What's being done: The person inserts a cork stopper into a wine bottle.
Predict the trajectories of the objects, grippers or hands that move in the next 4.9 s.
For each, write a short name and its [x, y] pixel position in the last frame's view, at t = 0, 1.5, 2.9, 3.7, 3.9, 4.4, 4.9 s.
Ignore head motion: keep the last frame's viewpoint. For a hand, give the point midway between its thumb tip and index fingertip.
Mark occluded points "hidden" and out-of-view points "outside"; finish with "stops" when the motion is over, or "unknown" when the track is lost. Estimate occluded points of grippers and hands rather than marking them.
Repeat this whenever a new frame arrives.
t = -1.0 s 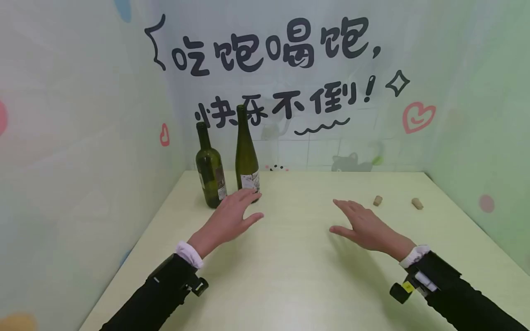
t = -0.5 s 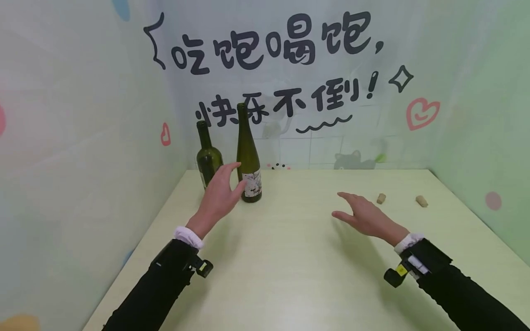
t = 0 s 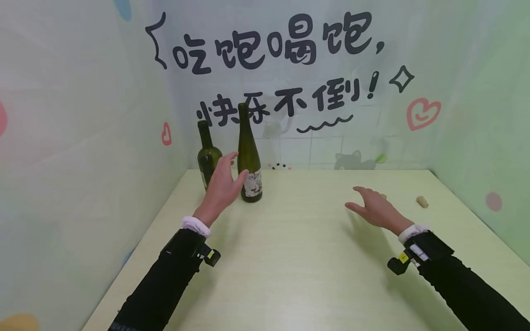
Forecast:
tall tapered green wine bottle with white label: [248, 160] [248, 160] [248, 161] [247, 157] [247, 158] [250, 161] [262, 168]
tan cork stopper: [384, 196] hidden [382, 186] [375, 178] [374, 176] [379, 175] [386, 170]
left hand: [240, 161] [240, 150] [243, 139] [245, 136] [244, 137] [247, 141] [260, 147]
right hand: [344, 195] [370, 196] [370, 187] [365, 178] [365, 177] [369, 174] [376, 170]

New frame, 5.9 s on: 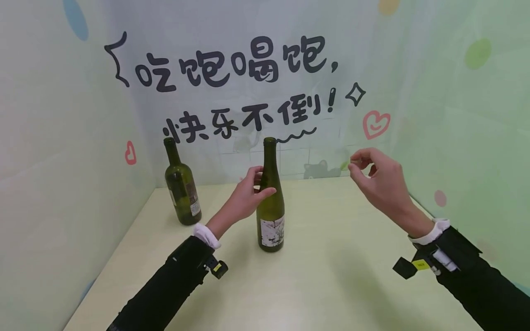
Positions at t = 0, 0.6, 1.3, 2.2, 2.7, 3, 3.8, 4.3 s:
tall tapered green wine bottle with white label: [270, 201] [287, 215] [290, 235] [297, 226] stops
tan cork stopper: [352, 163] [351, 141] [314, 134] [302, 151] [301, 158] stops
left hand: [267, 179] [284, 193] [288, 210] [295, 205] stops
right hand: [345, 164] [344, 144] [305, 136] [295, 153] [295, 161] stops

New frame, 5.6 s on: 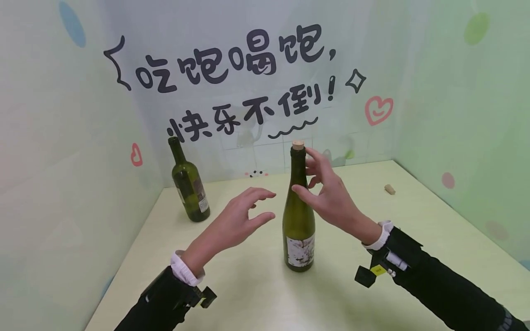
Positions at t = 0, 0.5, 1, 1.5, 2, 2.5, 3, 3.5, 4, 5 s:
tall tapered green wine bottle with white label: [299, 213] [299, 213] [297, 215] [308, 206] [324, 192] [337, 178] [347, 165] [353, 156] [357, 152] [359, 150]
tan cork stopper: [298, 145] [298, 144] [299, 145] [311, 138] [330, 127] [345, 116] [356, 107] [363, 102] [367, 99] [369, 97]
left hand: [271, 205] [244, 209] [216, 216] [197, 221] [189, 219] [184, 220] [184, 222] [184, 226] unknown
right hand: [293, 170] [288, 201] [289, 210] [302, 201] [318, 188] [332, 174] [343, 159] [348, 152] [352, 148] [354, 148]

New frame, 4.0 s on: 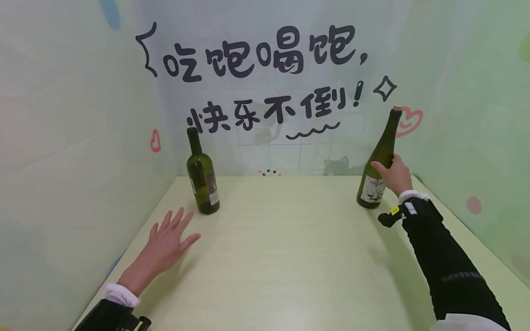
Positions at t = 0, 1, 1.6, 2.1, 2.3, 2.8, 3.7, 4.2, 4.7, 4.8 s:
right hand: [374, 159] [376, 158] [385, 160] [402, 181] [401, 190] [394, 199] [396, 207] [398, 206] [401, 198] [401, 197]

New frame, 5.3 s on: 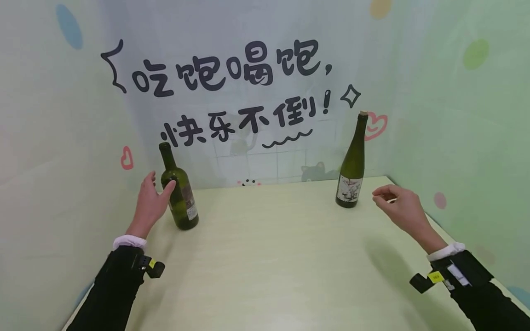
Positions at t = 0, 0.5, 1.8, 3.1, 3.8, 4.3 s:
dark green wine bottle with rounded shoulders: [178, 190] [178, 190] [194, 197] [280, 228] [301, 245] [300, 248]
tan cork stopper: [376, 197] [365, 197] [356, 200] [337, 183] [315, 167] [305, 173]
left hand: [163, 176] [167, 165] [190, 172] [280, 202] [301, 216] [300, 220]
right hand: [365, 195] [355, 196] [346, 199] [328, 181] [312, 167] [301, 171]

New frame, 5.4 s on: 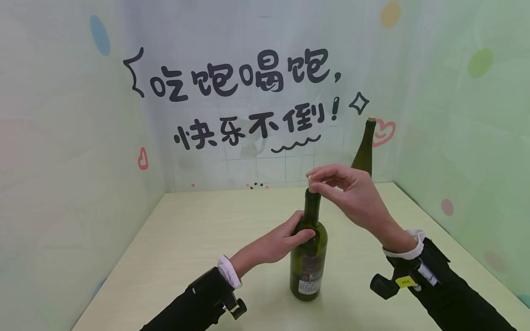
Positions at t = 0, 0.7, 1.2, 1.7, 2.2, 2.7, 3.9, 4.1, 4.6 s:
left hand: [310, 223] [309, 223] [310, 223] [309, 223] [311, 222] [311, 219] [302, 216] [294, 215] [253, 209]
right hand: [307, 184] [307, 187] [307, 186] [306, 187] [307, 186] [310, 184] [311, 200] [308, 209] [302, 223]

